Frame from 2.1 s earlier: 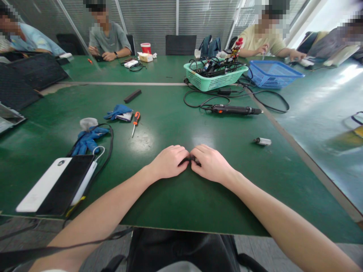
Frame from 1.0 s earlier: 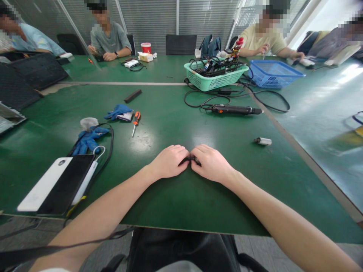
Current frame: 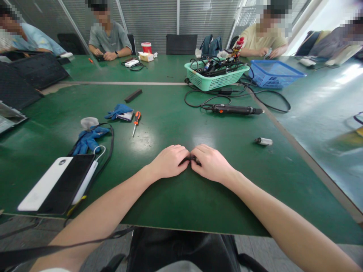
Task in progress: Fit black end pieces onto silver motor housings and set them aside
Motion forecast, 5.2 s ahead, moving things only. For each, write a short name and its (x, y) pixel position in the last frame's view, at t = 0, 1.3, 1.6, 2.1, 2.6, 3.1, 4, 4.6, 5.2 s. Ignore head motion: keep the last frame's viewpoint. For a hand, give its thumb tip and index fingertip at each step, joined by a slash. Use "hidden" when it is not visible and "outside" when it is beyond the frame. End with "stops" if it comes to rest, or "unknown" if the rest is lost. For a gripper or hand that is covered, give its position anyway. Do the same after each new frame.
silver motor with black end: (193, 159) (194, 159) (194, 159) (193, 159) (193, 158) (203, 154) (240, 138) (238, 138) (200, 139)
right hand: (194, 159)/(193, 161) (193, 160)/(193, 162) (193, 160)/(193, 162) (193, 159)/(193, 162) (193, 159)/(193, 161) (203, 154)/(201, 154) (235, 140)/(234, 139) (232, 138)/(236, 140) (198, 139)/(198, 138)

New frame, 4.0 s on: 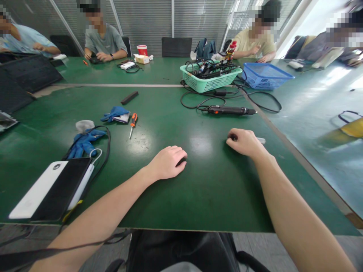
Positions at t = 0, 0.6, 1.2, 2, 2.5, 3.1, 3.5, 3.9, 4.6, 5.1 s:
silver motor with black end: (234, 138) (233, 138) (196, 140) (190, 150) (190, 148) stops
silver motor with black end: (260, 141) (260, 141) (260, 141) (260, 141) (257, 140) (195, 162) stops
left hand: (184, 163)/(184, 161) (184, 162)/(185, 160) (184, 162)/(185, 160) (182, 157)/(184, 154) (182, 157)/(187, 148) (182, 159)/(192, 149) (182, 158)/(191, 148) (182, 158)/(191, 148) (187, 167)/(186, 163) (188, 166)/(187, 162)
right hand: (230, 140)/(229, 139) (227, 138)/(231, 140) (194, 140)/(194, 139) (206, 152)/(200, 142) (256, 145)/(254, 139) (197, 165)/(190, 162) (197, 166)/(195, 162) (197, 167)/(194, 161) (196, 167)/(193, 162) (208, 160)/(202, 155)

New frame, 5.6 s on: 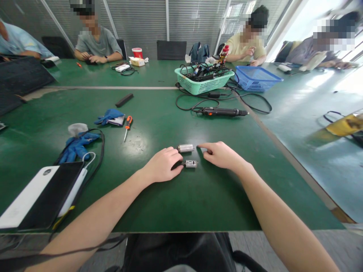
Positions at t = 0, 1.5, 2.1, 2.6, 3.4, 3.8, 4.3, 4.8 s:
right hand: (207, 154)/(197, 148) (208, 152)/(201, 144) (208, 152)/(202, 144) (208, 152)/(202, 145) (209, 151)/(203, 147) (211, 149)/(207, 146) (209, 150)/(204, 147) (207, 151)/(203, 147)

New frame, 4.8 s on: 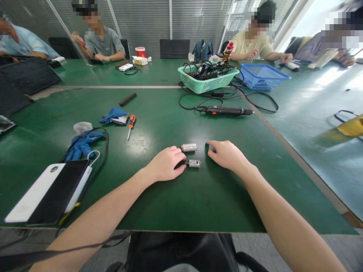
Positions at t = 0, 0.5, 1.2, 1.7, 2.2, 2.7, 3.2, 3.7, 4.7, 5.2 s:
right hand: (211, 150)/(207, 146) (196, 155)/(193, 155) (191, 167)/(190, 163) stops

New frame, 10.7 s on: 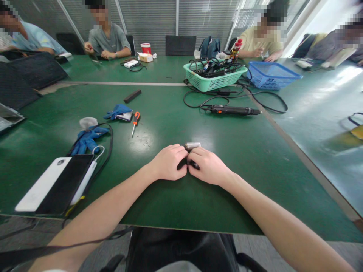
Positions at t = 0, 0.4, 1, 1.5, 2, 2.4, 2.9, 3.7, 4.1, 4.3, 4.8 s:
silver motor with black end: (193, 146) (193, 146) (193, 146) (193, 146) (193, 146) (193, 146) (193, 146) (193, 146) (189, 147) (190, 150) (191, 154)
silver motor with black end: (194, 164) (195, 164) (198, 165) (199, 164) (200, 164) (212, 156) hidden hidden (256, 151) stops
left hand: (185, 166)/(185, 163) (185, 166)/(185, 163) (185, 166)/(187, 161) (185, 166)/(187, 161) (185, 165)/(187, 161) (185, 166)/(187, 161) (185, 165)/(187, 161) (184, 163)/(186, 160) (181, 153)/(182, 152) (181, 153)/(183, 150) (184, 155)/(184, 155)
right hand: (191, 164)/(190, 166) (192, 165)/(191, 166) (196, 166)/(195, 167) (196, 165)/(195, 167) (196, 164)/(196, 165) (209, 157)/(208, 158) (250, 145)/(253, 148) (234, 137)/(235, 134) (190, 154)/(183, 145) (192, 154)/(185, 147) (192, 157)/(186, 153)

